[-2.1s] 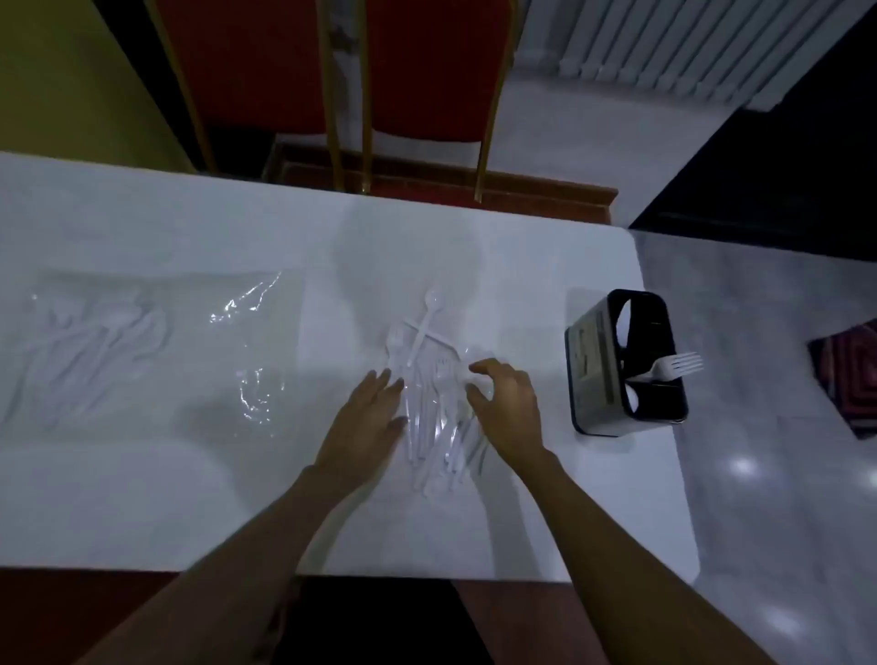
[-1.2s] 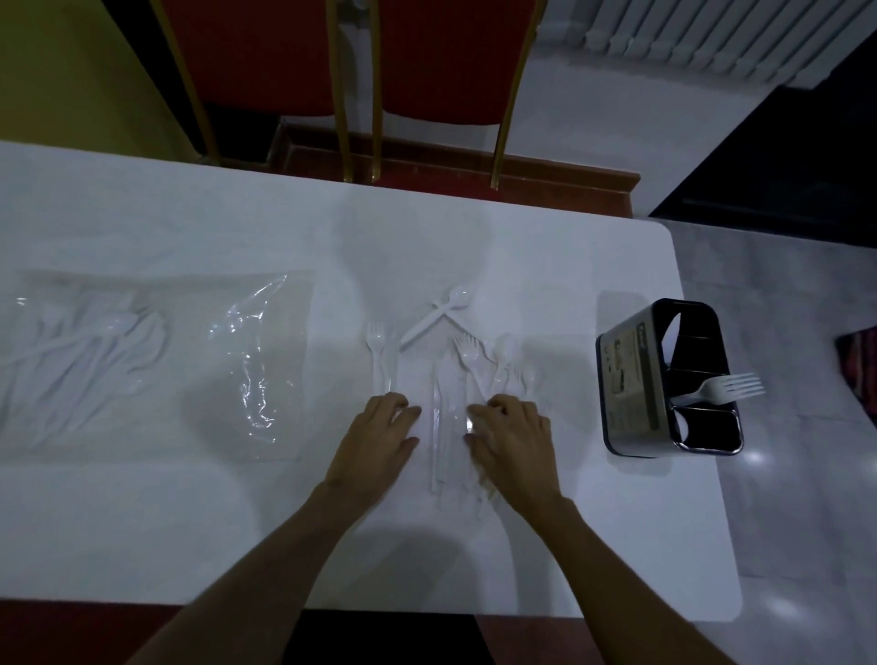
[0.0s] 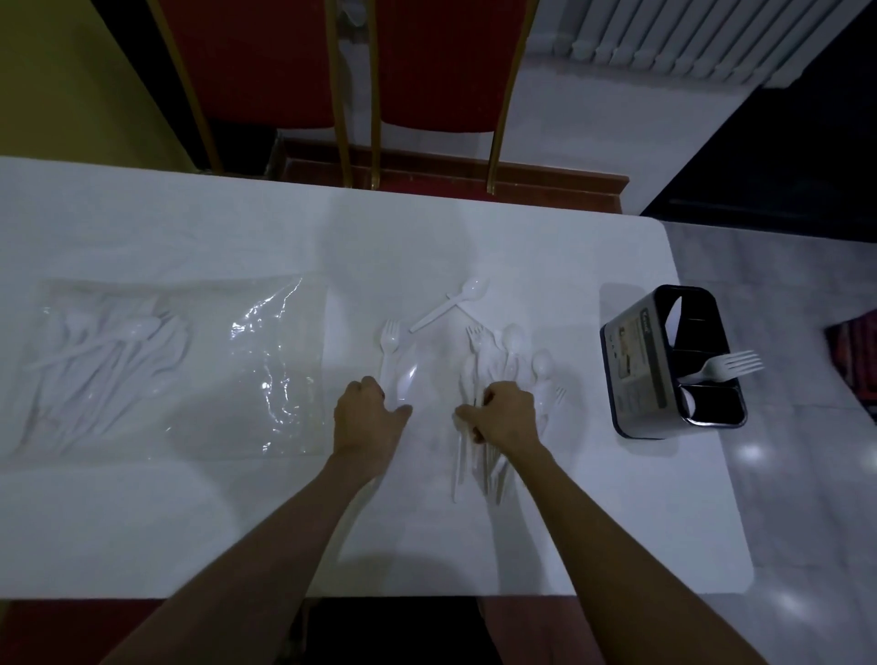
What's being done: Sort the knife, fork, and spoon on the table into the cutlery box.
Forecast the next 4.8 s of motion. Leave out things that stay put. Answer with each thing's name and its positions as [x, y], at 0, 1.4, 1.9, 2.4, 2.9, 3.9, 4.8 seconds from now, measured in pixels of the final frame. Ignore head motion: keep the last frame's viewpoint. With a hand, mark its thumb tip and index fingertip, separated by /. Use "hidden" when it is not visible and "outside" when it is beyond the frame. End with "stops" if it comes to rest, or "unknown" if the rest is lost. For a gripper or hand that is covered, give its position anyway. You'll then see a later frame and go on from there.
small bunch of white plastic knives: [401, 391] [623, 250] [713, 302] [708, 289] [707, 317] hidden hidden
bunch of white plastic knives: [466, 425] [783, 257] [699, 304] [694, 306] [687, 319] [696, 323] [696, 323]
left hand: [406, 403]/[381, 401] [638, 275]/[642, 264] [699, 313]/[705, 326] [698, 310]/[690, 320] [705, 318]/[681, 297] [585, 286]/[591, 272] [483, 422]/[470, 431]
right hand: [460, 412]/[481, 417] [785, 269]/[794, 289] [726, 322]/[743, 326] [717, 330]/[741, 329] [722, 337]/[735, 303] [700, 283]/[689, 246] [520, 401]/[541, 392]

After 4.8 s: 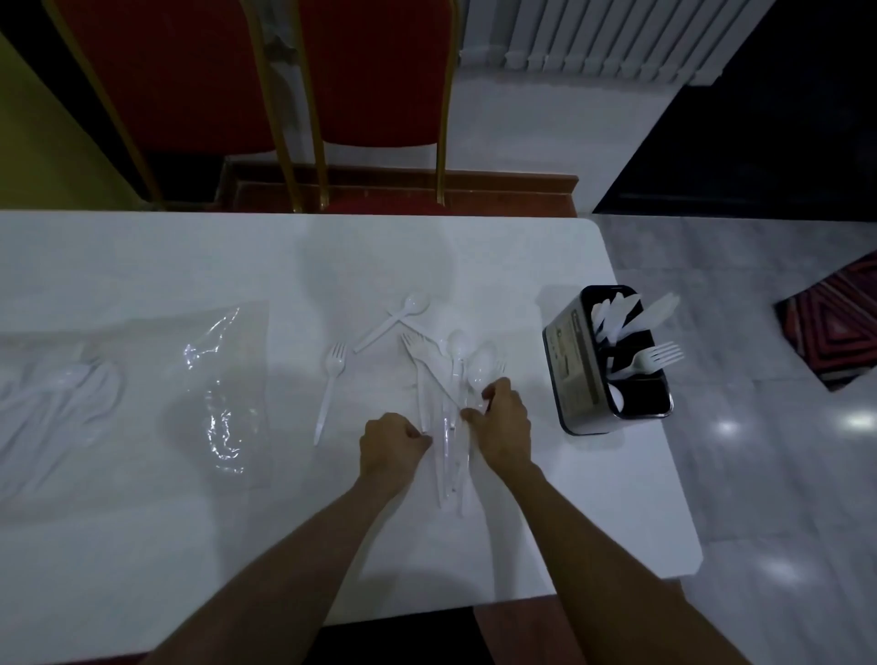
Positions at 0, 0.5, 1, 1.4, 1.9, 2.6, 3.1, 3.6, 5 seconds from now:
few white plastic knives: hidden hidden hidden [352, 434] [372, 433] [432, 410] [419, 437] [399, 416] [624, 320]
few white plastic knives: hidden hidden hidden [428, 440] [461, 438] [489, 431] [483, 446] [502, 423] [645, 323]
left hand: [429, 435]/[417, 445] [436, 415]/[410, 418] [374, 408]/[363, 414] [364, 407]/[352, 413] [384, 410]/[372, 420] [444, 443]/[424, 432] [414, 457]/[413, 449] [410, 419]/[402, 427] [625, 340]/[621, 306]
right hand: [465, 410]/[484, 399] [455, 395]/[465, 385] [464, 392]/[479, 395] [420, 427]/[434, 434] [453, 429]/[468, 428] [476, 429]/[491, 447] [465, 454]/[484, 458] [477, 449]/[489, 449] [637, 340]/[648, 323]

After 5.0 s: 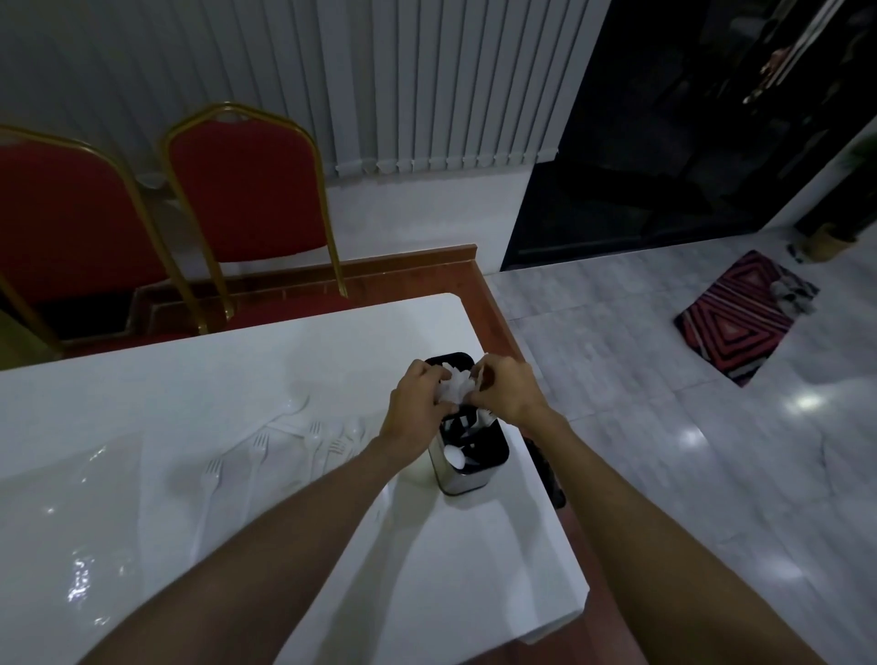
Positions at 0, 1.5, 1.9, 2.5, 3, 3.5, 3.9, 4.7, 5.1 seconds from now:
bunch of white plastic forks: hidden [246, 487] [221, 496] [237, 501] [233, 486] [232, 485] [233, 482] [209, 490] [200, 500]
bunch of white plastic forks: hidden hidden [315, 470] [307, 465] [323, 449] [296, 444] [318, 443] [293, 470] [272, 452]
left hand: [454, 404]/[447, 375] [269, 537]/[268, 547] [227, 523]/[215, 534] [224, 509]/[219, 510] [246, 509]/[230, 515] [240, 515]/[220, 526] [239, 507]/[222, 521] [214, 519]/[188, 533] [205, 527]/[168, 544]
right hand: [469, 400]/[476, 384] [338, 496]/[346, 492] [329, 482]/[337, 506] [313, 485]/[323, 492] [339, 464]/[350, 461] [298, 467]/[315, 463] [313, 459]/[329, 462] [303, 453]/[309, 461] [287, 421]/[292, 443]

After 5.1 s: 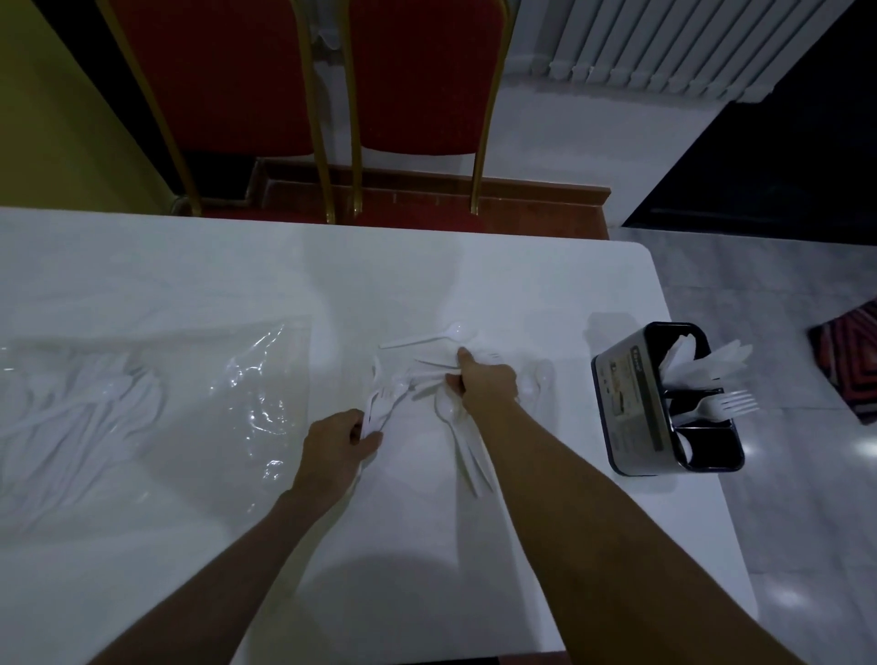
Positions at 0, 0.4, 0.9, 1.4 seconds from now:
bunch of white plastic forks: [381, 407] [368, 397] [512, 310] [684, 349]
bunch of white plastic forks: [445, 376] [469, 364] [688, 330] [785, 404]
left hand: [377, 433]/[354, 444] [369, 422]/[347, 440] [513, 351]/[509, 342] [735, 388]/[704, 390]
right hand: [463, 346]/[464, 371] [462, 360]/[466, 369] [649, 327]/[658, 329] [747, 407]/[767, 429]

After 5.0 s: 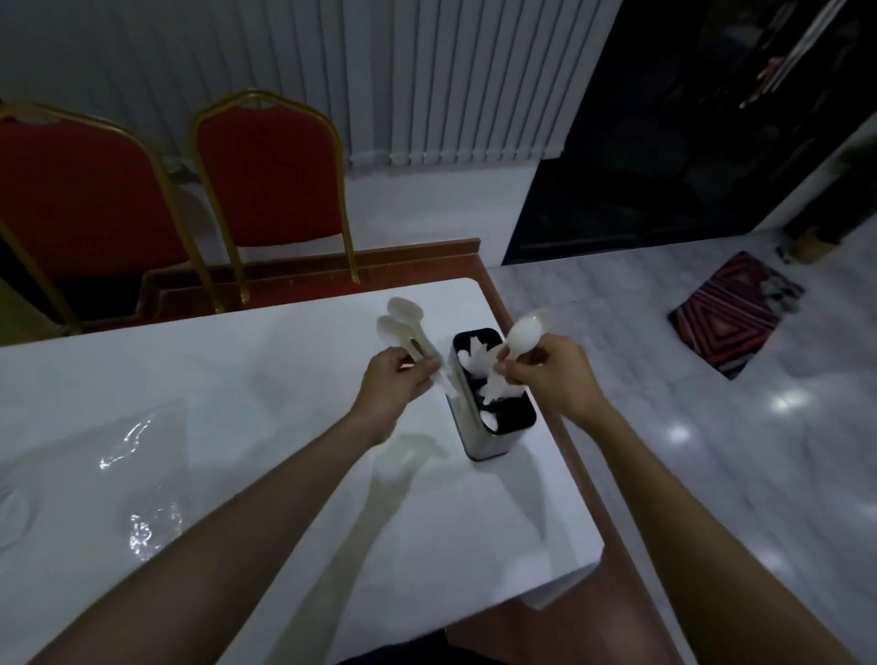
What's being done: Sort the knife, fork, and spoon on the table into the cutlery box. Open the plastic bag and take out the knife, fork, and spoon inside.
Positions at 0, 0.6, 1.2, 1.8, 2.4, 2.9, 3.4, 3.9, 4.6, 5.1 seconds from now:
clear plastic bag: [89, 507] [89, 507] [89, 507] [89, 507] [10, 565] [33, 564] [86, 556] [131, 546] [164, 534] [218, 511]
bunch of white plastic spoons: [414, 341] [519, 394] hidden hidden hidden hidden hidden hidden hidden hidden
bunch of white plastic spoons: [518, 343] [537, 403] [521, 411] stops
large bundle of mixed white plastic cutlery: [11, 518] [11, 518] [11, 518] [11, 518] [11, 518] [11, 518] [11, 518] [71, 552] [83, 535] [173, 513]
left hand: [437, 360]/[438, 358] [526, 413]/[514, 412] [442, 406]/[459, 381] [186, 508]/[150, 490] [185, 558]/[154, 567] [147, 532]/[151, 534] [181, 499]/[187, 506] [184, 487]/[187, 498] [155, 459]/[145, 487] [22, 559]/[14, 578]
right hand: [496, 368]/[504, 364] [521, 421]/[534, 416] [511, 385]/[512, 355] [293, 454]/[276, 445] [230, 522]/[226, 512] [167, 499]/[184, 511] [200, 492]/[197, 502] [215, 490]/[239, 478] [225, 435]/[218, 409] [230, 479]/[224, 480]

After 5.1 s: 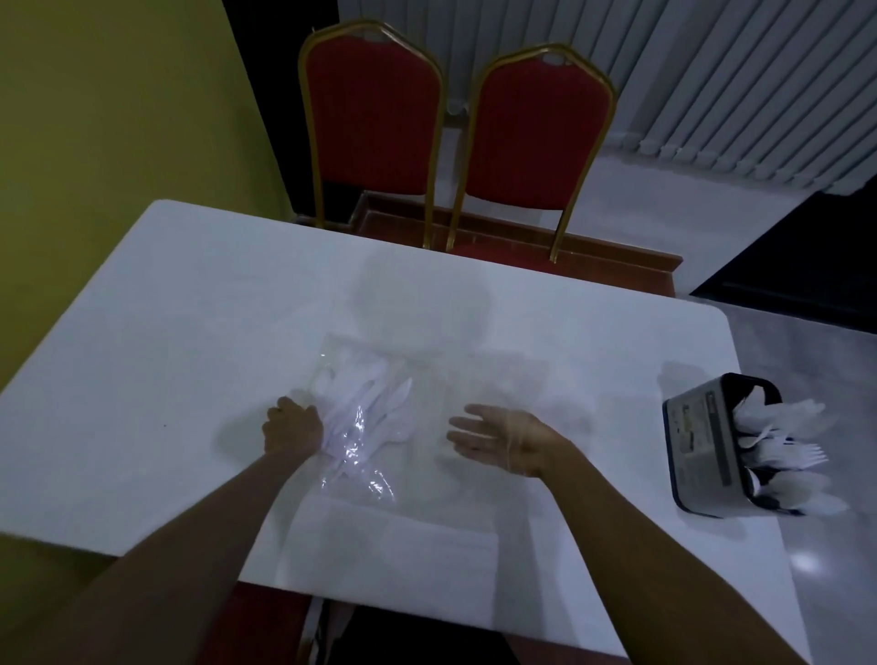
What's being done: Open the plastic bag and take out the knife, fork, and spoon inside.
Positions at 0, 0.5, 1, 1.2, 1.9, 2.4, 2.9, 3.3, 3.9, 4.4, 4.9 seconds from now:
clear plastic bag: [422, 432] [426, 435] [437, 415] [437, 412] [448, 414] [441, 422] [408, 438] [395, 445] [365, 431] [369, 429] [380, 431]
large bundle of mixed white plastic cutlery: [363, 409] [387, 406] [424, 398] [429, 404] [421, 403] [438, 414] [470, 429] [502, 446] [557, 436] [568, 431] [568, 431]
left hand: [304, 405]/[290, 414] [352, 371]/[329, 386] [397, 369]/[400, 381] [378, 354]/[402, 365] [394, 390]/[365, 378] [356, 378]/[354, 384] [336, 385]/[338, 393] [308, 398]/[309, 398] [290, 394]/[287, 394] [303, 377]/[289, 383] [334, 363]/[299, 358]
right hand: [473, 418]/[460, 414] [433, 447]/[426, 446] [443, 425]/[442, 437] [439, 403]/[433, 423] [435, 421]/[411, 410] [429, 426]/[408, 412] [444, 427]/[437, 425] [491, 461]/[491, 459] [532, 446]/[562, 446] [472, 448]/[492, 453] [474, 438]/[467, 438]

